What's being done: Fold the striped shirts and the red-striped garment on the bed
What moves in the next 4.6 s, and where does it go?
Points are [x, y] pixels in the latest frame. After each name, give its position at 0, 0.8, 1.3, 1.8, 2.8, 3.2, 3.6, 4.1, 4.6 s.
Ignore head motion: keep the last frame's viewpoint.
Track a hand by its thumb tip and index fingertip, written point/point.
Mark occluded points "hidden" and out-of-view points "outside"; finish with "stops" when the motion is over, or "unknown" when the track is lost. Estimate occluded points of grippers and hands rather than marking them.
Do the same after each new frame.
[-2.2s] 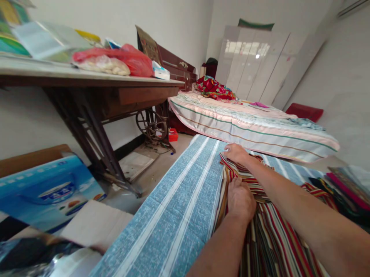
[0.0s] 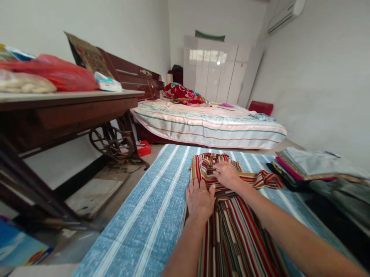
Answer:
left hand: [212, 186]/[203, 182] [194, 186]/[199, 184] [196, 173]/[195, 169] [201, 168]/[201, 163] [209, 168]/[204, 162] [209, 168]/[203, 162] [210, 167]/[203, 161] [211, 167]/[204, 161] [209, 164]/[204, 162]
right hand: [215, 171]/[214, 172] [253, 184]/[251, 180] [261, 179]/[259, 182] [256, 182]/[257, 185] [258, 193]/[265, 198] [260, 193]/[267, 198] [274, 193]/[279, 199] [289, 219]/[288, 220] [292, 209]/[288, 211]

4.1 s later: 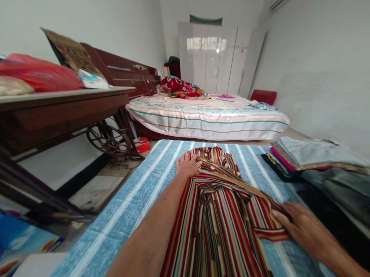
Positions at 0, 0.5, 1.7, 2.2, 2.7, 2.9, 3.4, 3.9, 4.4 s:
left hand: [202, 161]/[196, 155] [199, 159]/[195, 157] [195, 192]/[202, 194] [198, 195]/[199, 197] [199, 188]/[197, 196] [198, 190]/[198, 197] [203, 190]/[201, 198] [200, 194]/[198, 190] [196, 189]/[197, 189]
right hand: [275, 211]/[276, 212] [279, 202]/[276, 203] unknown

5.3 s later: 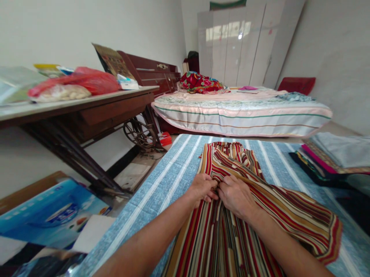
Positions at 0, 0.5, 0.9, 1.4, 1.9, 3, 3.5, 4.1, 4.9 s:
left hand: [219, 182]/[215, 183] [217, 182]/[214, 187] [213, 184]/[213, 181] [223, 173]/[227, 169] [228, 176]/[226, 169] [235, 178]/[232, 168] [235, 178]/[231, 167] [239, 182]/[232, 168] [235, 168]/[237, 167]
right hand: [221, 187]/[222, 191] [217, 193]/[220, 190] [222, 194]/[220, 195] [243, 185]/[240, 188] [262, 172]/[261, 177] [306, 240]/[295, 224] [321, 237]/[301, 219] [310, 200]/[319, 201] [324, 206]/[337, 197]

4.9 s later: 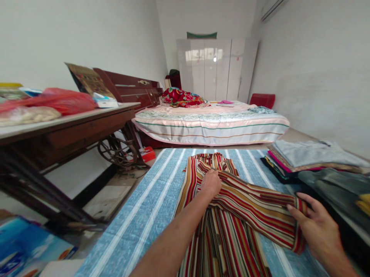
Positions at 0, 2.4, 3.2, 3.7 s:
red-striped garment: [220, 214] [219, 217] [217, 217] [217, 222]
right hand: [287, 202]/[296, 193] [238, 214]/[233, 219] [231, 216]/[234, 220] [228, 223]/[222, 216]

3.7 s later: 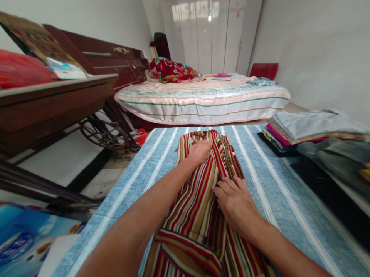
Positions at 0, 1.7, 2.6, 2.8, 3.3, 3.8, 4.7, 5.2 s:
red-striped garment: [209, 199] [208, 211] [209, 211] [208, 210] [205, 200] [204, 195] stops
left hand: [206, 149]/[210, 147] [182, 271]/outside outside [196, 263]/[199, 252] [206, 211]/[209, 197] [219, 171]/[213, 160] [201, 148]/[204, 148] [199, 144]/[201, 146]
right hand: [219, 199]/[213, 193] [216, 204]/[210, 191] [216, 204]/[210, 191] [215, 206]/[210, 191] [208, 210]/[207, 191] [204, 214]/[206, 186] stops

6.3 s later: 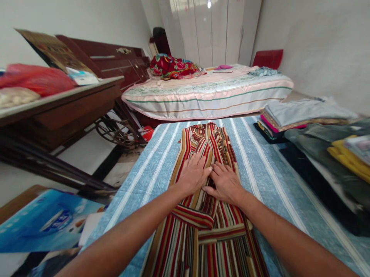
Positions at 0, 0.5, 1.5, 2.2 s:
left hand: [210, 168]/[206, 158] [210, 188]/[200, 170] [209, 214]/[202, 192] [209, 216]/[202, 194]
right hand: [205, 187]/[208, 171] [212, 191]/[212, 174] [220, 272]/[215, 248] [222, 266]/[215, 246]

